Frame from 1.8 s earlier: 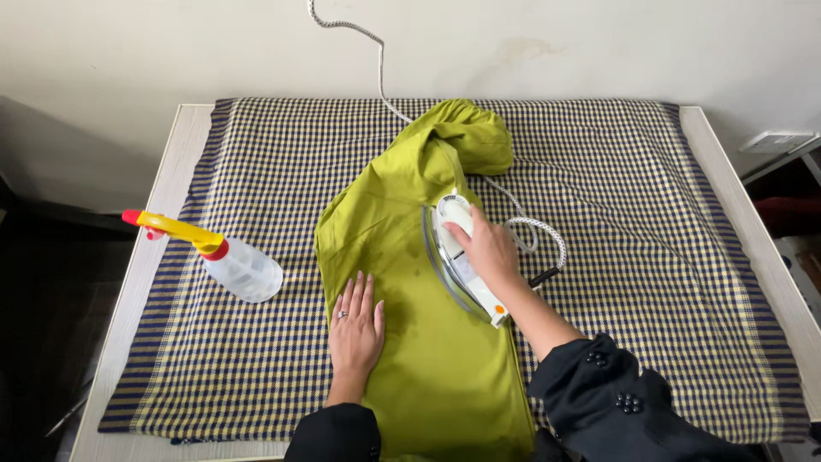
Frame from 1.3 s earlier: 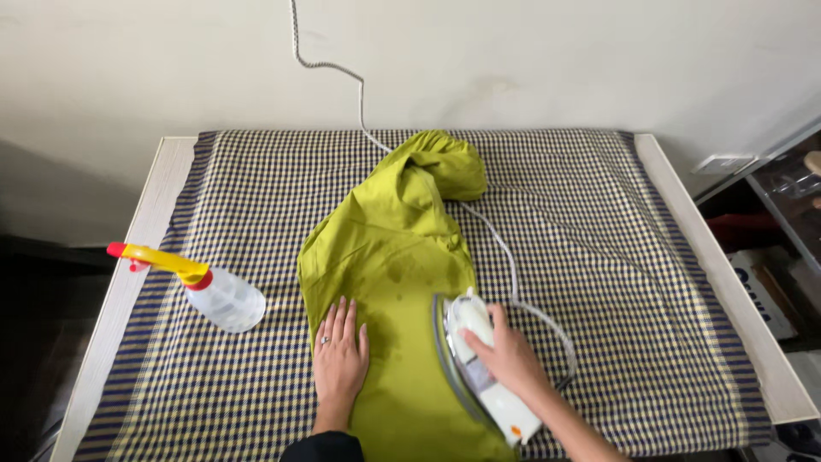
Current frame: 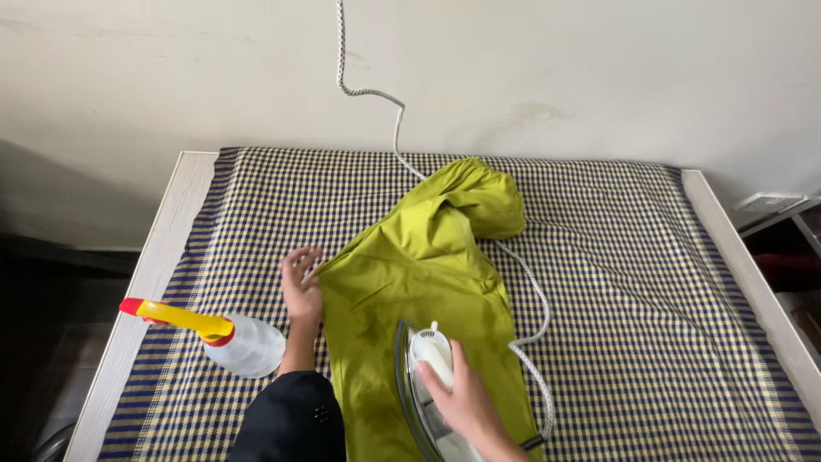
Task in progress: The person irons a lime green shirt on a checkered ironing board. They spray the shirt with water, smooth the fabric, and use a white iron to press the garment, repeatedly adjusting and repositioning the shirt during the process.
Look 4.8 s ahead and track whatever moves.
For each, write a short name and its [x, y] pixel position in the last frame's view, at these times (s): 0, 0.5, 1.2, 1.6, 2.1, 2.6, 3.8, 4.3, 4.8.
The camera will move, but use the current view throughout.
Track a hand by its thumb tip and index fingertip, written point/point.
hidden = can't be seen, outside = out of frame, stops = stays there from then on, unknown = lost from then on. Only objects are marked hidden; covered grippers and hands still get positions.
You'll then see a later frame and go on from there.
white iron: [439, 404] [420, 310] [406, 384] [384, 325] [402, 436] [378, 360] [400, 440] [377, 342] [419, 399]
lime green garment: [421, 308] [417, 325] [427, 314] [430, 320] [430, 325] [430, 329] [421, 326] [432, 322] [429, 316]
left hand: [321, 275]/[312, 246] [340, 305]/[322, 301] [323, 299]/[317, 300] [336, 360]/[328, 365] [328, 399]/[322, 406] [349, 450]/[342, 457] [312, 395]/[309, 391] [344, 376]/[336, 359] [353, 372]/[345, 347]
right hand: [422, 365]/[441, 342] [397, 261]/[418, 251] [375, 340]/[393, 314] [349, 281]/[371, 269] [372, 396]/[390, 361] [344, 314]/[365, 296] [375, 406]/[397, 370] [344, 297]/[365, 281] [386, 356]/[410, 332]

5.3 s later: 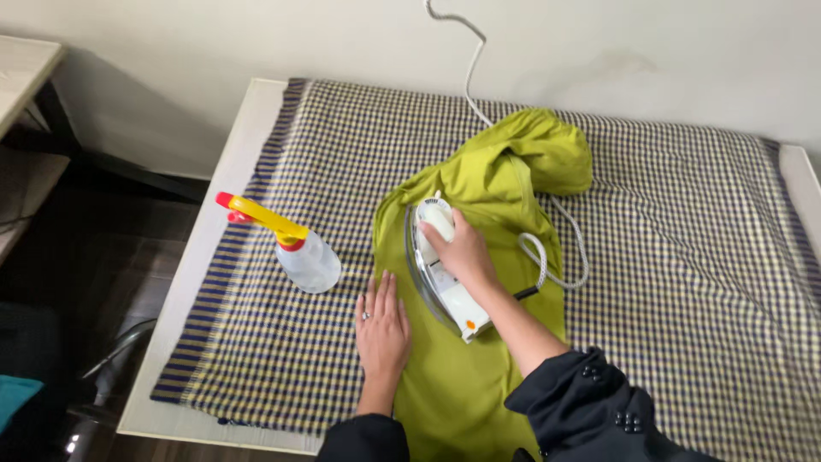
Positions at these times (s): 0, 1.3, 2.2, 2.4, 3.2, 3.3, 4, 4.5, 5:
white iron: [446, 269] [527, 292] [552, 283] [555, 330] [549, 284] [548, 304] [545, 297] [604, 371] [668, 369]
lime green garment: [477, 282] [467, 274] [476, 267] [476, 275] [464, 285] [460, 286] [453, 288] [464, 292] [456, 293]
left hand: [399, 304]/[389, 276] [445, 279]/[425, 249] [422, 306]/[398, 277] [420, 308]/[392, 282] [406, 315]/[368, 293] [404, 316]/[366, 293] [398, 315]/[360, 291] [396, 320]/[363, 300] [391, 340]/[367, 333]
right hand: [422, 226]/[443, 221] [519, 239]/[539, 236] [554, 230]/[577, 232] [561, 280]/[584, 280] [551, 240]/[569, 246] [549, 252]/[572, 252] [553, 248]/[575, 250] [625, 330]/[635, 331] [631, 351]/[674, 324]

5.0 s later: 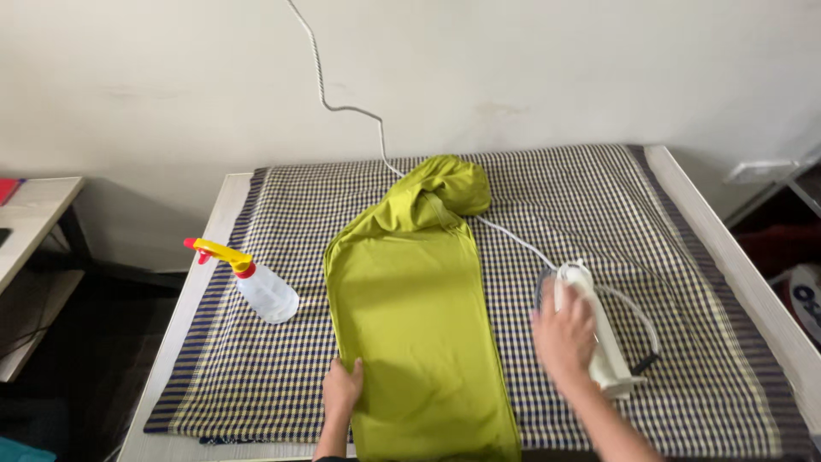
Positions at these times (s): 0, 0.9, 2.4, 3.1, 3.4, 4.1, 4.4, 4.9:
lime green garment: [410, 311] [426, 322] [441, 287] [424, 245] [427, 260] [421, 252] [420, 259] [428, 275]
left hand: [360, 359]/[342, 359] [350, 427]/[348, 418] [391, 267]/[379, 272] [372, 189]/[367, 169] [383, 195]/[358, 189] [345, 206]/[346, 187] [364, 251]/[334, 246] [350, 288]/[341, 287]
right hand: [531, 313]/[553, 282] [512, 409]/[515, 405] [501, 252]/[465, 262] [484, 181]/[483, 191] [487, 182]/[497, 208] [450, 175]/[458, 158] [494, 223]/[495, 212] [516, 236]/[521, 231]

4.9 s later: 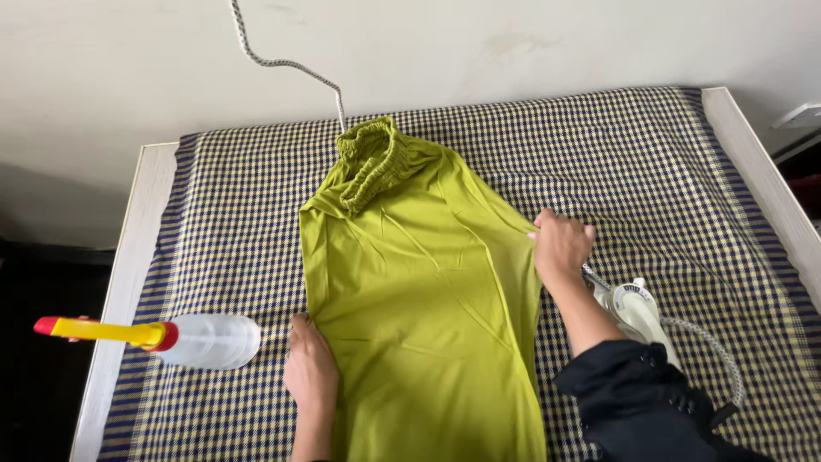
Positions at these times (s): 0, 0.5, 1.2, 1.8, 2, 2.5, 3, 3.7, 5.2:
white iron: [638, 334] [638, 334] [608, 348] [683, 347] [701, 352] stops
lime green garment: [421, 295] [420, 317] [416, 322] [416, 294] [412, 282] [418, 276] [424, 278] [416, 279] [420, 260]
left hand: [314, 324]/[303, 320] [331, 369]/[315, 370] [524, 383]/[517, 360] [521, 311]/[510, 305] [525, 295]/[512, 294] [550, 296]/[548, 286] [413, 271]/[401, 267] [315, 264]/[306, 275] [352, 171]/[325, 140]
right hand: [535, 233]/[542, 224] [517, 349]/[532, 335] [613, 324]/[654, 305] [697, 318]/[740, 297] [679, 320]/[739, 295] [543, 251]/[549, 252] [562, 245]/[570, 243] [539, 222]/[548, 223] [483, 166]/[493, 159]

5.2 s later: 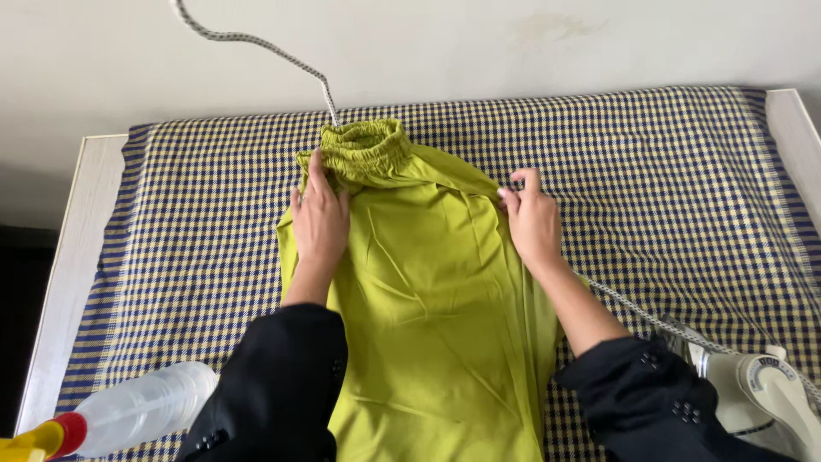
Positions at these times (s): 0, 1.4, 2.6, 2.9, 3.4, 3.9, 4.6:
lime green garment: [423, 302] [426, 339] [424, 399] [426, 403] [430, 394] stops
left hand: [345, 189]/[313, 151] [326, 367]/[312, 367] outside outside outside outside outside
right hand: [505, 189]/[517, 181] [580, 326]/[586, 336] [540, 436]/[540, 428] outside/[537, 450] [548, 439]/[543, 433] [560, 454]/[555, 446] [564, 458]/[561, 449]

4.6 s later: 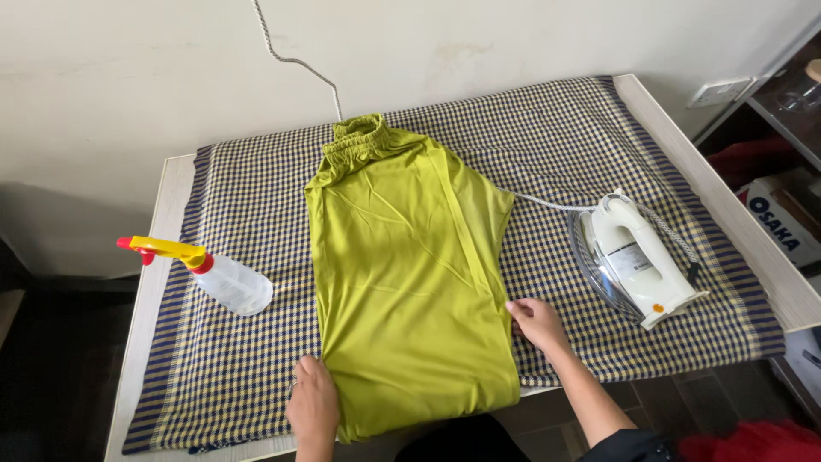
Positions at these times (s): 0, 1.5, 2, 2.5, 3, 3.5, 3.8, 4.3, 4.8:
lime green garment: [410, 272] [410, 285] [409, 291] [409, 289] [406, 279] [405, 263] [406, 242] [404, 235] [393, 228]
left hand: [322, 369]/[314, 374] [331, 418]/[326, 421] [329, 427]/[322, 427] [333, 426]/[323, 426] [325, 356]/[318, 362] [330, 274]/[311, 283] [316, 258]/[310, 266] [325, 209]/[303, 216] [295, 204]/[286, 209]
right hand: [507, 302]/[508, 305] [520, 365]/[518, 365] [520, 379]/[521, 378] [518, 379]/[524, 378] [502, 299]/[505, 302] [486, 238]/[495, 248] [505, 219]/[512, 222] [485, 202]/[497, 195] [481, 192]/[493, 192]

